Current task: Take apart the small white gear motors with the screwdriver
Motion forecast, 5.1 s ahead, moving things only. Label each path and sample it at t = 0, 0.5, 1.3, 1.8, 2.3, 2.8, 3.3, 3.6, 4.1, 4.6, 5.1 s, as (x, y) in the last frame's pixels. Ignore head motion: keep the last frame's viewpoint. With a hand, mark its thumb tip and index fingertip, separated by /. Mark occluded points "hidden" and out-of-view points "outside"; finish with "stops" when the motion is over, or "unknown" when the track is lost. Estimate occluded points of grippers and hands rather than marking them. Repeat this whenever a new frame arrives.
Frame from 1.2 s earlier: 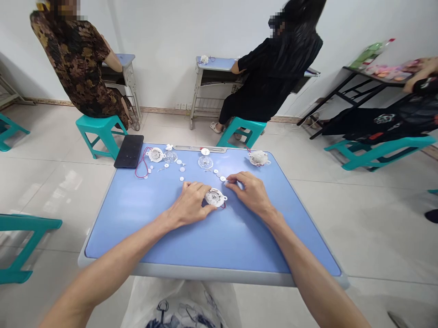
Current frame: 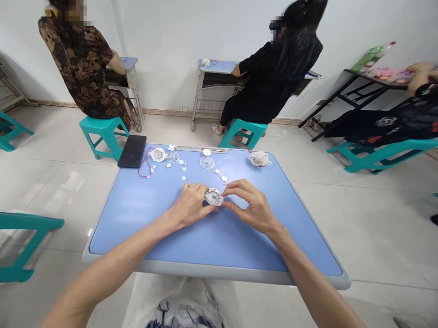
right hand: (223, 201)/(221, 197) (219, 203)/(216, 200) (219, 202)/(215, 201) (220, 202)/(217, 200) (220, 202)/(217, 200) (220, 202)/(216, 199) (235, 189)/(232, 187) (232, 186)/(231, 186) stops

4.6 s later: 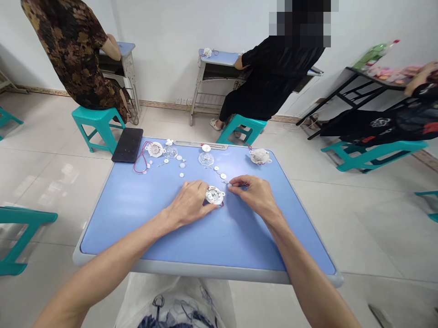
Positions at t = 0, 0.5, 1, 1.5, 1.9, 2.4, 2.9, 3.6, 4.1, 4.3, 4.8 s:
left hand: (217, 206)/(210, 195) (218, 206)/(210, 195) (217, 207)/(210, 195) (218, 207)/(210, 194) (218, 207)/(210, 195) (214, 205)/(208, 194) (213, 208)/(208, 191) (210, 201)/(211, 191) stops
right hand: (230, 185)/(229, 183) (230, 186)/(228, 182) (229, 182)/(221, 181) (229, 182)/(223, 181) (230, 182)/(225, 181) (216, 197)/(214, 183) (215, 197)/(210, 187) (215, 198)/(209, 187) (213, 198)/(211, 197) (210, 198)/(211, 200) (208, 198)/(211, 201)

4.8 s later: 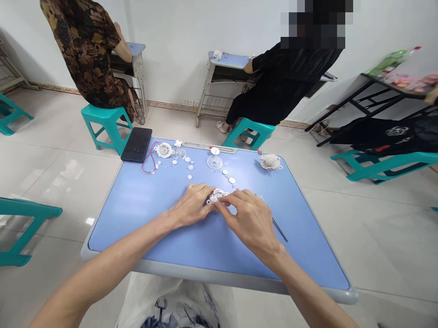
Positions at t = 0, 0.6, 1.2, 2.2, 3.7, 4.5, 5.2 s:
tiny white plastic gear: hidden hidden hidden (219, 175) (209, 172) stops
right hand: (218, 201)/(220, 204) (218, 201)/(219, 203) (218, 201)/(219, 204) (219, 174)/(218, 175) (210, 173)/(209, 173) (217, 203)/(219, 196) (222, 202)/(218, 196)

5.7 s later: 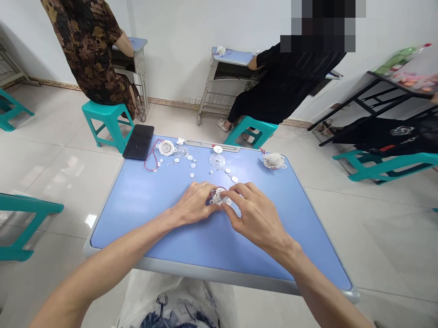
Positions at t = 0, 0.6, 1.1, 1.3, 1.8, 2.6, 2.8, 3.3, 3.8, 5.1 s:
small white plastic gear: hidden hidden hidden hidden hidden (219, 191) (219, 175) (209, 176) stops
right hand: (225, 202)/(220, 195) (233, 196)/(225, 193) (219, 199)/(219, 196) (218, 197)/(221, 197) (220, 195)/(220, 199) (222, 192)/(222, 191) (220, 178)/(219, 175) (211, 176)/(210, 176) (212, 176)/(209, 177) (223, 203)/(225, 202)

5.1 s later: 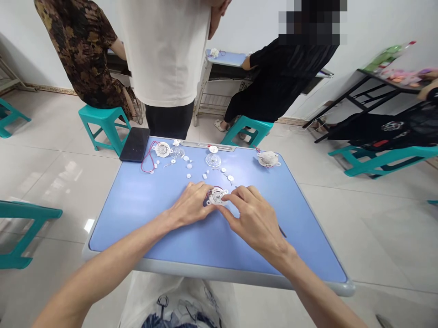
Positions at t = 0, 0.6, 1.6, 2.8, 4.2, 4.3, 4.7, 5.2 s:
right hand: (220, 203)/(222, 201) (222, 202)/(221, 203) (222, 203)/(222, 205) (226, 199)/(227, 200) (210, 181)/(207, 182) stops

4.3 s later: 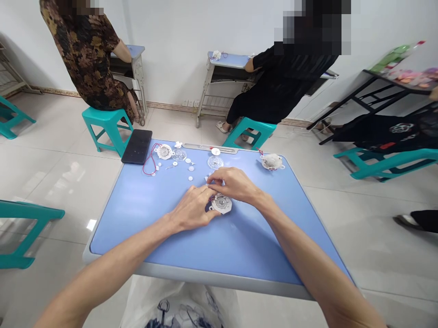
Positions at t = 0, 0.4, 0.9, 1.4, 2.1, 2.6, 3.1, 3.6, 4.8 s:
white gear motor with open gearbox: (222, 204) (222, 204) (222, 203) (221, 204) (223, 204) (223, 205) (223, 206) (223, 207) (228, 197)
left hand: (220, 213)/(218, 200) (220, 213)/(217, 202) (219, 213)/(217, 201) (218, 213)/(220, 198) (219, 215)/(221, 200) (218, 214)/(222, 200) (220, 216)/(223, 200) (220, 216)/(221, 201) (217, 199)/(218, 196)
right hand: (212, 184)/(209, 186) (212, 184)/(209, 186) (211, 184)/(208, 185) (223, 181)/(219, 181) (244, 204)/(223, 194) (233, 197)/(222, 198) (236, 200)/(228, 201) (231, 204)/(223, 199) (233, 194)/(231, 191)

